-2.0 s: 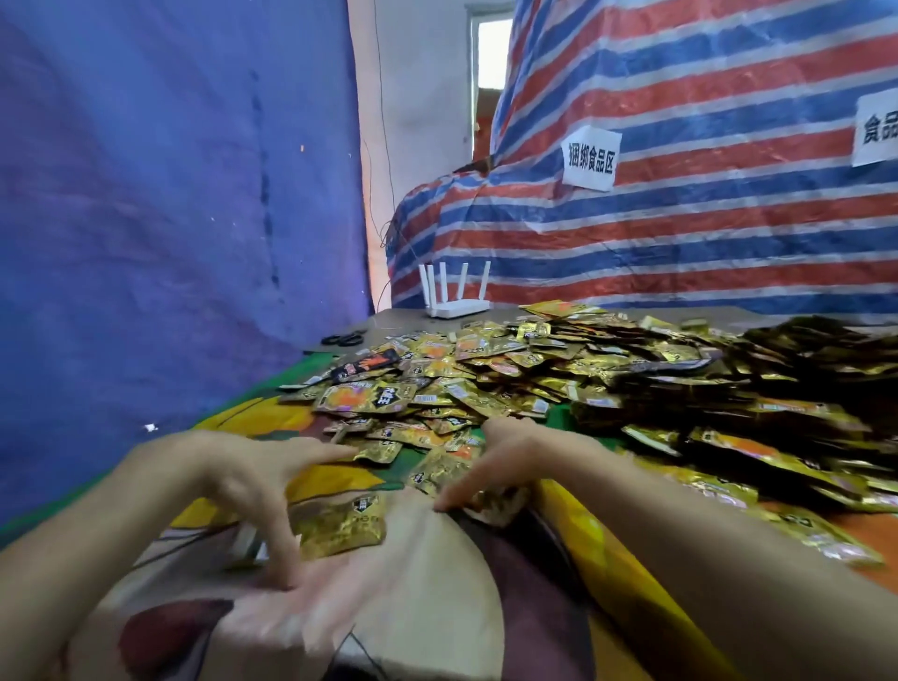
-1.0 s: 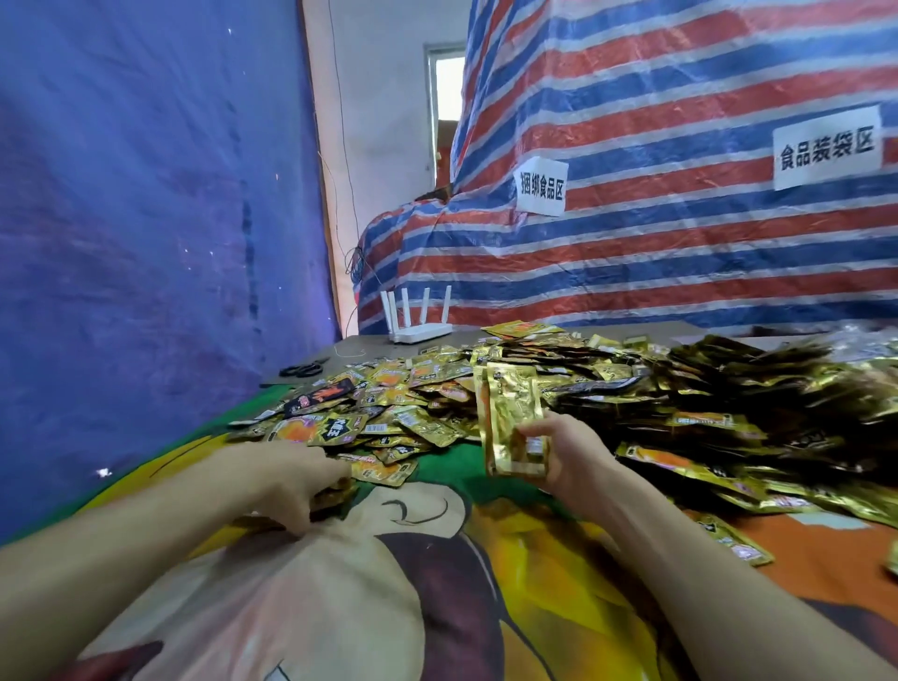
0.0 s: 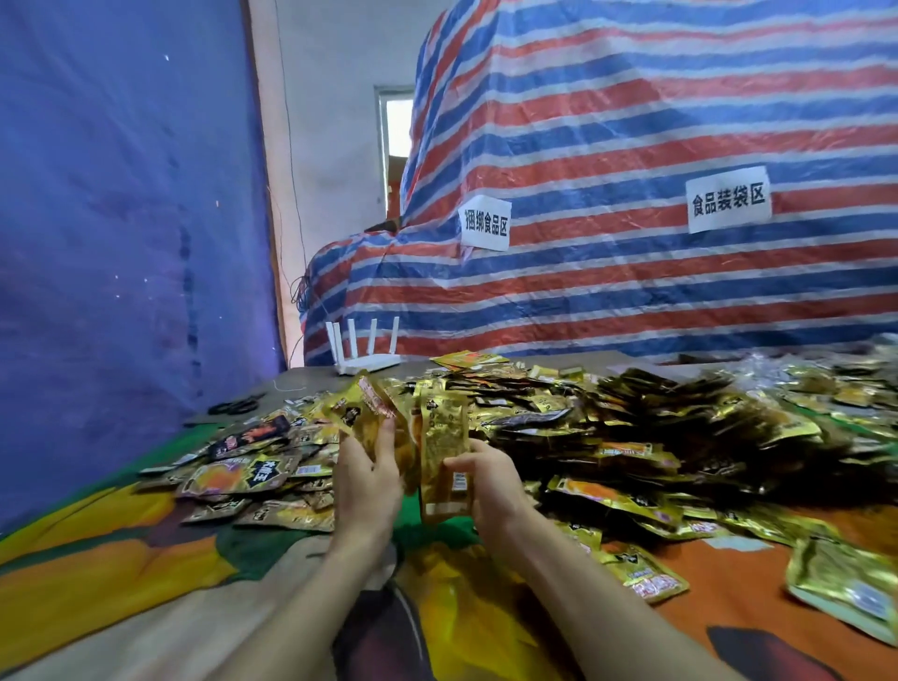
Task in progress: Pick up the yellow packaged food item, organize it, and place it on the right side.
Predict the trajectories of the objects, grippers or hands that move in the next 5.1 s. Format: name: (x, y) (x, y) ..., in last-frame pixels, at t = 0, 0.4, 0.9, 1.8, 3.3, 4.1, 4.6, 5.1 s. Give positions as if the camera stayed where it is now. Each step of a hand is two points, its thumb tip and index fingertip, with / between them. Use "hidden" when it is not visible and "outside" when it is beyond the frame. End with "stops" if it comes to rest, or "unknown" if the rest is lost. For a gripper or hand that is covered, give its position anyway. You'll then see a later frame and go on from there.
bunch of yellow snack packets: (421, 447) (431, 456) (418, 463) (408, 495) (427, 500) (421, 502) (409, 495) (415, 502)
thin yellow rubber band: hidden hidden hidden hidden hidden (449, 473) (455, 485) (501, 444)
left hand: (388, 417)/(386, 451) (408, 457)/(401, 475) (412, 449)/(391, 437) (436, 494)/(429, 483) (448, 500)/(449, 478) (447, 500)/(444, 483) (433, 489)/(450, 466) (437, 500)/(454, 473)
right hand: (447, 468)/(434, 453) (448, 472)/(432, 451) (433, 473)/(420, 453) (428, 494)/(427, 442) outside/(895, 474) (449, 478)/(453, 479) (458, 486)/(459, 492) (499, 443)/(479, 412)

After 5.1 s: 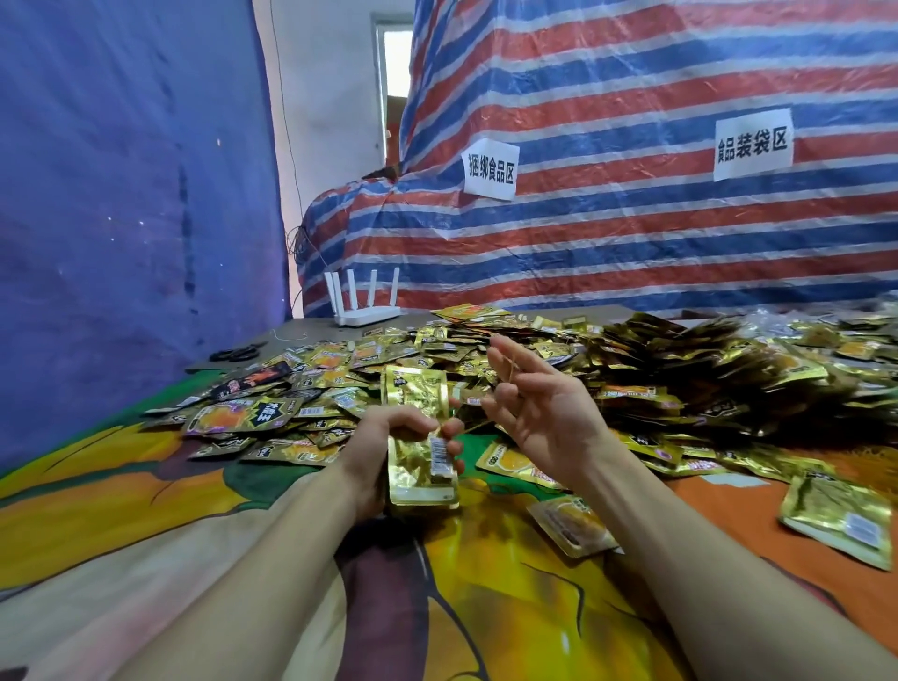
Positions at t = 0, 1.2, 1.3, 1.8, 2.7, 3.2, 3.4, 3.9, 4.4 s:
bunch of yellow snack packets: (418, 437) (404, 394) (402, 392) (392, 397) (417, 414) (410, 419) (404, 415) (412, 413) (508, 319)
thin yellow rubber band: (505, 382) hidden hidden (451, 399) hidden hidden hidden hidden hidden
left hand: (440, 434)/(457, 410) (412, 384)/(443, 374) (411, 382)/(442, 374) (396, 383)/(391, 396) (441, 417)/(447, 422) (440, 427)/(421, 423) (437, 421)/(419, 423) (441, 415)/(437, 419) (426, 386)/(439, 407)
right hand: (503, 382)/(484, 349) (406, 440)/(449, 377) (406, 437)/(450, 371) (404, 432)/(453, 364) (411, 464)/(439, 409) (404, 456)/(449, 404) (404, 447)/(448, 391) (398, 477)/(427, 386) (500, 350)/(528, 311)

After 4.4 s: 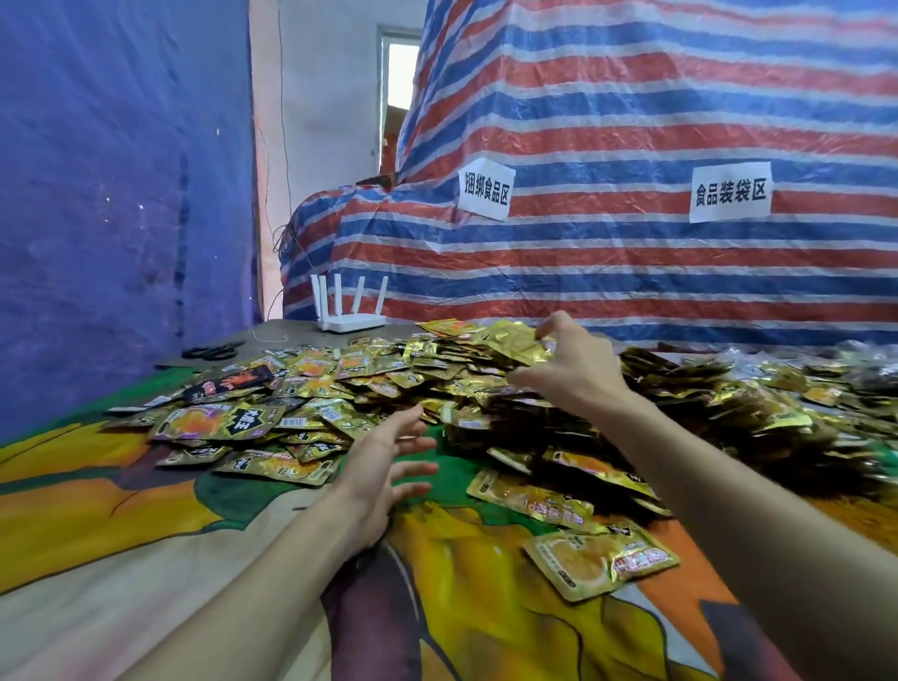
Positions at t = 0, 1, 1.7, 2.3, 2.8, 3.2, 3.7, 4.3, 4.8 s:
bunch of yellow snack packets: hidden (321, 432) (302, 428) (320, 376) (374, 384) (390, 386) (360, 410) (378, 381) (408, 390)
left hand: (423, 408)/(433, 430) (270, 452)/(301, 422) (259, 431)/(258, 433) (236, 339)/(251, 338) (280, 367)/(286, 371) (305, 342)/(313, 344) (298, 347)/(302, 371) (301, 346)/(292, 329) (413, 412)/(397, 381)
right hand: (500, 375)/(531, 338) (370, 453)/(354, 404) (349, 426)/(352, 431) (403, 381)/(389, 397) (462, 373)/(448, 373) (445, 387)/(436, 385) (399, 400)/(384, 405) (423, 387)/(410, 387) (435, 381)/(434, 378)

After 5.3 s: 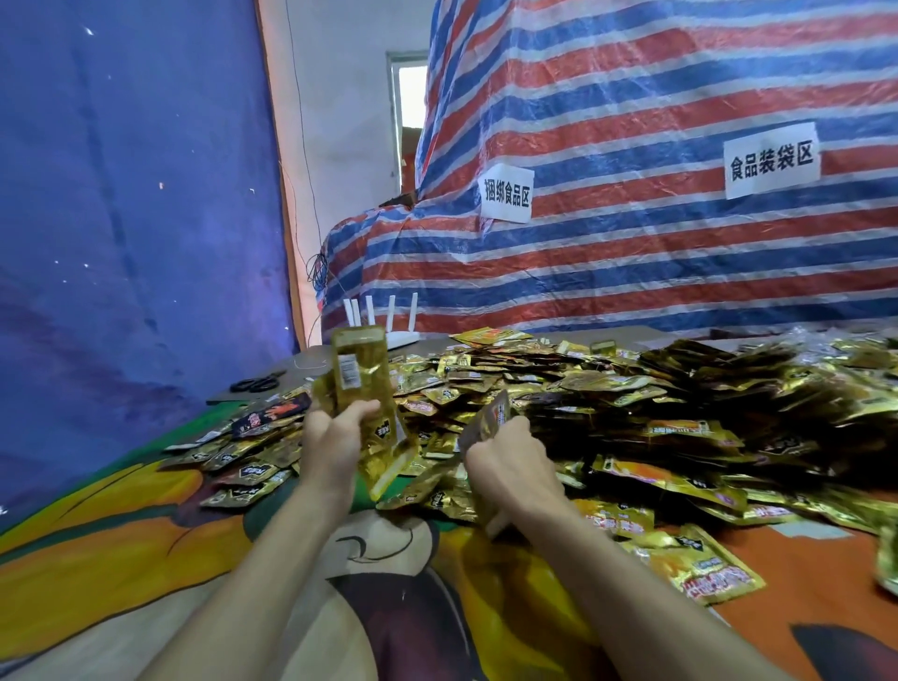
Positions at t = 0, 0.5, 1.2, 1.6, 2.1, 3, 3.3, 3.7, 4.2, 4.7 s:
bunch of yellow snack packets: (407, 424) (430, 426) (429, 438) (450, 446) (462, 447) (443, 459) (446, 459) (447, 465) (428, 478) (417, 474)
thin yellow rubber band: hidden hidden hidden hidden hidden hidden hidden hidden (454, 436) (487, 438)
left hand: (373, 402)/(372, 386) (408, 419)/(429, 409) (479, 434)/(450, 421) (478, 467)/(453, 432) (488, 474)/(466, 427) (471, 476)/(460, 429) (475, 476)/(462, 430) (477, 478)/(471, 436) (450, 462)/(475, 458) (437, 455)/(469, 419)
right hand: (481, 441)/(498, 429) (469, 404)/(467, 406) (482, 419)/(441, 425) (502, 404)/(466, 428) (668, 356)/(666, 406) outside outside (819, 434)/(810, 438) (460, 432)/(462, 433) (496, 446)/(493, 451)

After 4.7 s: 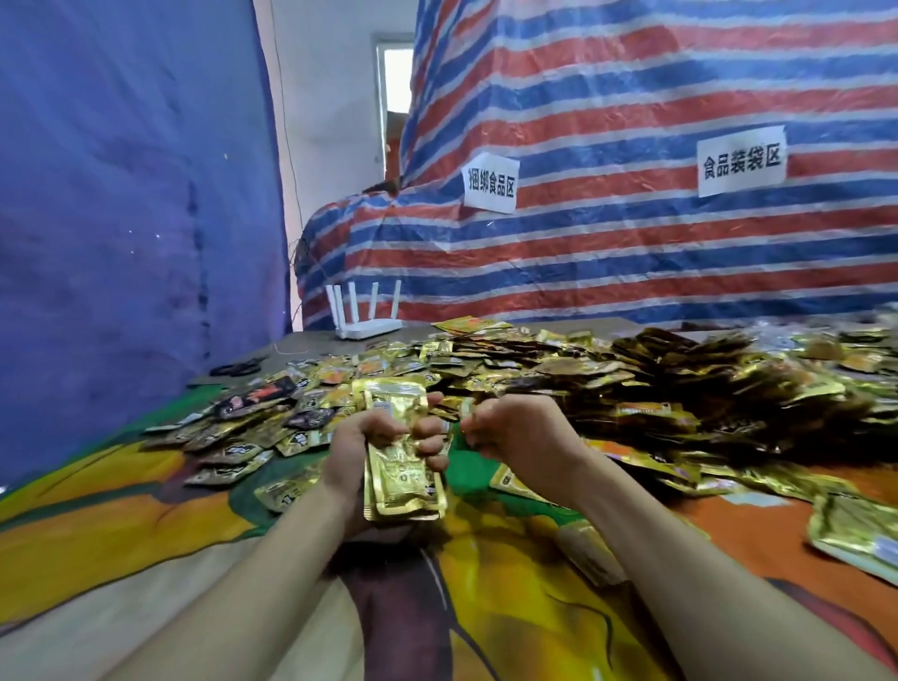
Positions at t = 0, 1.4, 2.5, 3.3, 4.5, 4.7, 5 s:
bunch of yellow snack packets: (398, 449) (374, 416) (433, 416) (602, 338) (635, 345) stops
bunch of yellow and black snack packets: hidden hidden hidden hidden (361, 399) (362, 384) (354, 349)
thin yellow rubber band: (466, 416) (402, 435) hidden hidden hidden hidden hidden
left hand: (418, 431)/(449, 398) (365, 370)/(388, 391) (434, 380)/(465, 405) (379, 426)/(387, 415) (319, 431)/(346, 415) (311, 401)/(340, 381) (273, 361)/(286, 344)
right hand: (474, 423)/(471, 428) (379, 460)/(408, 399) (420, 460)/(449, 394) (596, 340)/(625, 353) (408, 384)/(409, 383) (394, 367)/(399, 386) (416, 335)/(411, 358)

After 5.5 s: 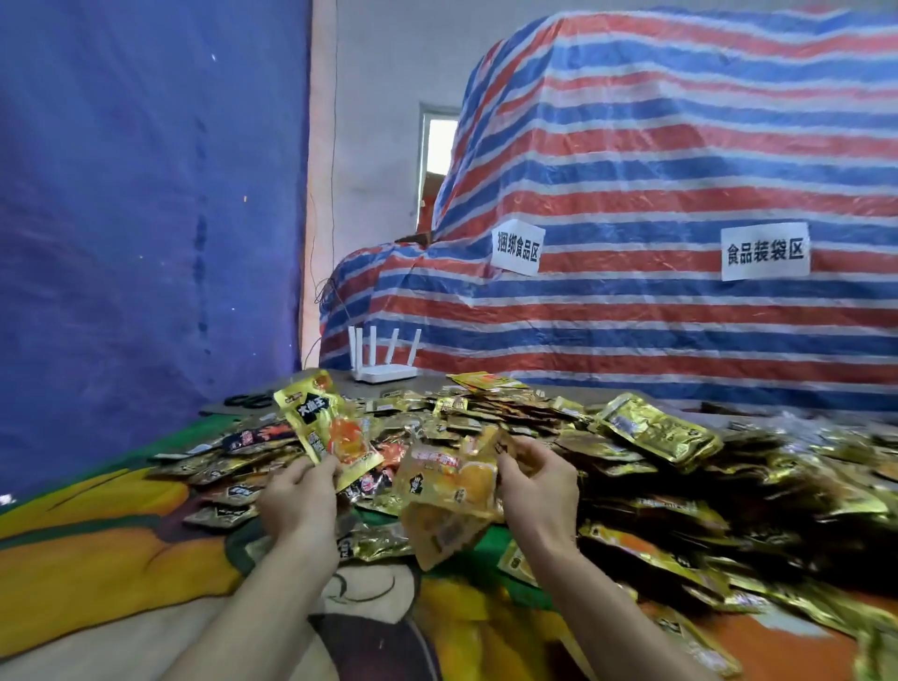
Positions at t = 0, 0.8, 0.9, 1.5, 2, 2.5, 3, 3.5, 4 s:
bunch of yellow and black snack packets: (396, 456) (410, 463) (418, 477) (412, 504) (445, 496) (451, 483) (452, 502) (460, 512) (448, 506)
left hand: (337, 461)/(338, 465) (398, 501)/(391, 488) (416, 485)/(415, 481) (439, 516)/(417, 494) (451, 527)/(448, 476) (489, 497)/(434, 445) (480, 538)/(472, 488) (480, 548)/(465, 437) (447, 535)/(468, 511)
right hand: (502, 447)/(499, 433) (479, 453)/(487, 446) (468, 462)/(479, 448) (441, 541)/(452, 498) (472, 447)/(489, 425) (460, 442)/(457, 447) (471, 431)/(431, 453) (457, 447)/(444, 453) (483, 449)/(484, 450)

